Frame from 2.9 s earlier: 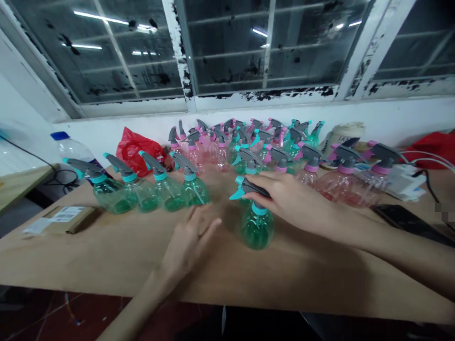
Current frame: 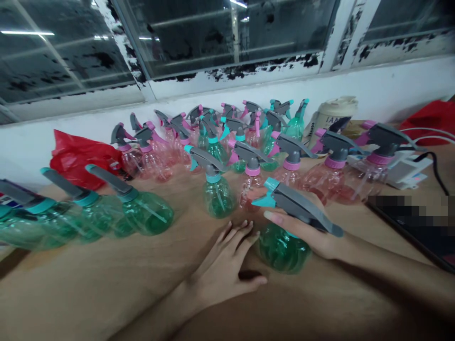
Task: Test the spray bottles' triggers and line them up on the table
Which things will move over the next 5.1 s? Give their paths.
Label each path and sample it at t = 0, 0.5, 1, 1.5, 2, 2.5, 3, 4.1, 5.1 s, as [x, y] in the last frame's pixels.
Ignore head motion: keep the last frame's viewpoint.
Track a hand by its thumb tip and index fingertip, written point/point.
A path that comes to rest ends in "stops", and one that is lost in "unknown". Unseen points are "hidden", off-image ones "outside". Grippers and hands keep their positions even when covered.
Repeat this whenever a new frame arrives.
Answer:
right hand: [267, 217]/[256, 202] [269, 213]/[260, 211] [269, 216]/[260, 208] [276, 220]/[257, 200] [269, 212]/[262, 211] [269, 212]/[260, 210] [270, 215]/[257, 196] [269, 211]/[257, 201] [270, 209]/[269, 215]

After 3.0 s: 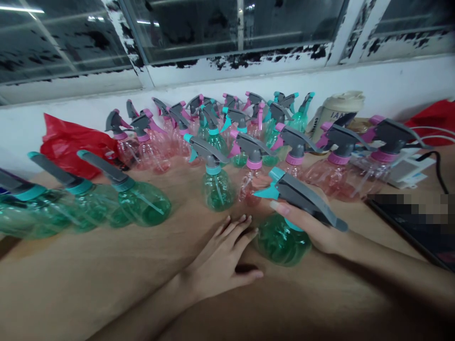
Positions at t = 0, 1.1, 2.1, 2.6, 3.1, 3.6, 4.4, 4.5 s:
green spray bottle: [286, 232] [286, 230] [288, 232] [289, 234] [286, 248] [260, 254] [174, 217] [177, 210]
left hand: [263, 277]/[258, 231] [262, 278]/[257, 231] [262, 277]/[257, 232] [260, 272]/[257, 222] [269, 273]/[256, 219] [261, 288]/[243, 232] [152, 293]/[151, 258] [151, 295]/[152, 261]
right hand: [272, 209]/[259, 189] [271, 204]/[259, 194] [273, 202]/[270, 209] [271, 210]/[257, 190] [270, 216]/[259, 207] [246, 269]/[252, 226] [163, 222]/[182, 187] [164, 215]/[183, 186]

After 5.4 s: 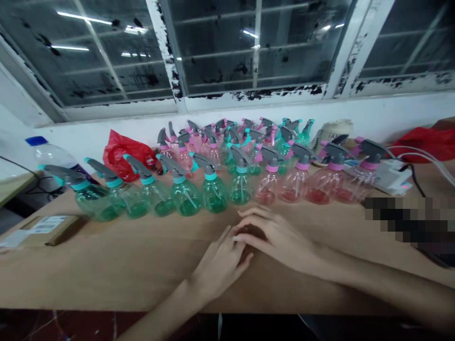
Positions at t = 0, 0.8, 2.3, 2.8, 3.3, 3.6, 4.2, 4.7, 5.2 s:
green spray bottle: [241, 181] [241, 181] [246, 192] [249, 206] [266, 212] [274, 213] [309, 217] [312, 209] [313, 203]
left hand: [248, 254]/[251, 239] [271, 235]/[277, 221] [252, 195]/[230, 189] [255, 213]/[233, 200] [275, 221]/[251, 214] [284, 222]/[258, 215] [321, 239]/[284, 214] [289, 232]/[281, 214] [279, 237]/[277, 218]
right hand: [240, 237]/[237, 229] [266, 260]/[256, 231] unknown

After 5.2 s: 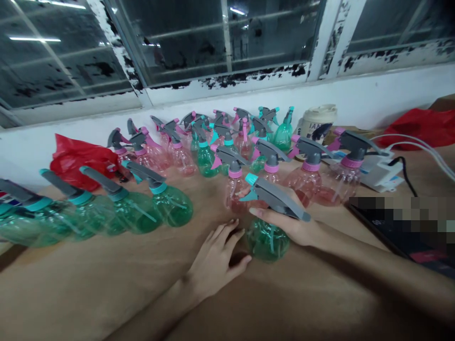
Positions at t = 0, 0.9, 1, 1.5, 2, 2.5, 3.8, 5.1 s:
right hand: [252, 211]/[242, 198] [251, 207]/[250, 207] [251, 207]/[247, 203] [250, 210]/[254, 212] [250, 209]/[243, 201] [253, 204]/[253, 211] stops

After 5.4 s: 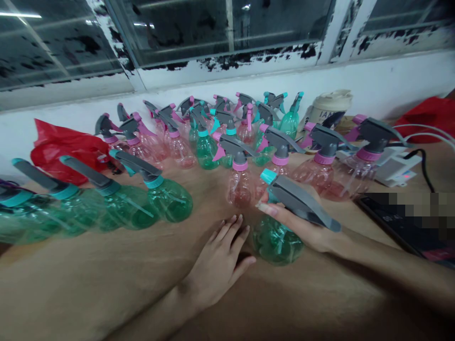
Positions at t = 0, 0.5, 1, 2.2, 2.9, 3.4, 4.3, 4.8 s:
green spray bottle: [280, 233] [280, 230] [280, 231] [281, 238] [215, 217] [202, 198] [202, 190] [202, 190]
left hand: [256, 261]/[248, 229] [255, 261]/[247, 229] [256, 261]/[249, 229] [253, 260]/[247, 230] [201, 298]/[205, 260] [196, 302]/[201, 264] [219, 279]/[222, 248] [237, 261]/[239, 237]
right hand: [261, 208]/[264, 210] [271, 213]/[258, 194] [274, 212]/[263, 210] [274, 250]/[277, 202] [209, 227]/[221, 202] [191, 205]/[206, 181] [256, 184]/[258, 179] [229, 188]/[246, 168]

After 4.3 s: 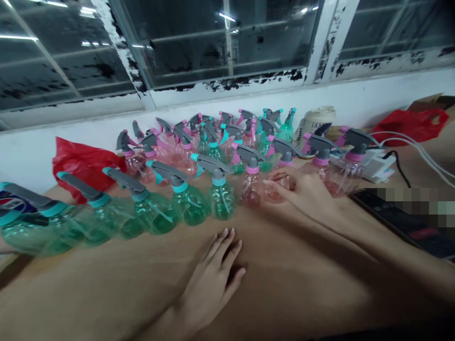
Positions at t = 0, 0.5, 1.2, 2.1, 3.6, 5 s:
pink spray bottle: [251, 182] [253, 182] [277, 210] [307, 244] [323, 229] [307, 224]
left hand: [243, 270]/[242, 243] [257, 253]/[256, 232] [261, 247]/[252, 222] [314, 278]/[289, 223] [280, 243]/[277, 210] [277, 253]/[270, 223]
right hand: [270, 182]/[270, 179] [246, 188]/[257, 171] [270, 221]/[281, 196] [289, 225]/[279, 197] [307, 203]/[295, 197] [294, 204]/[281, 192]

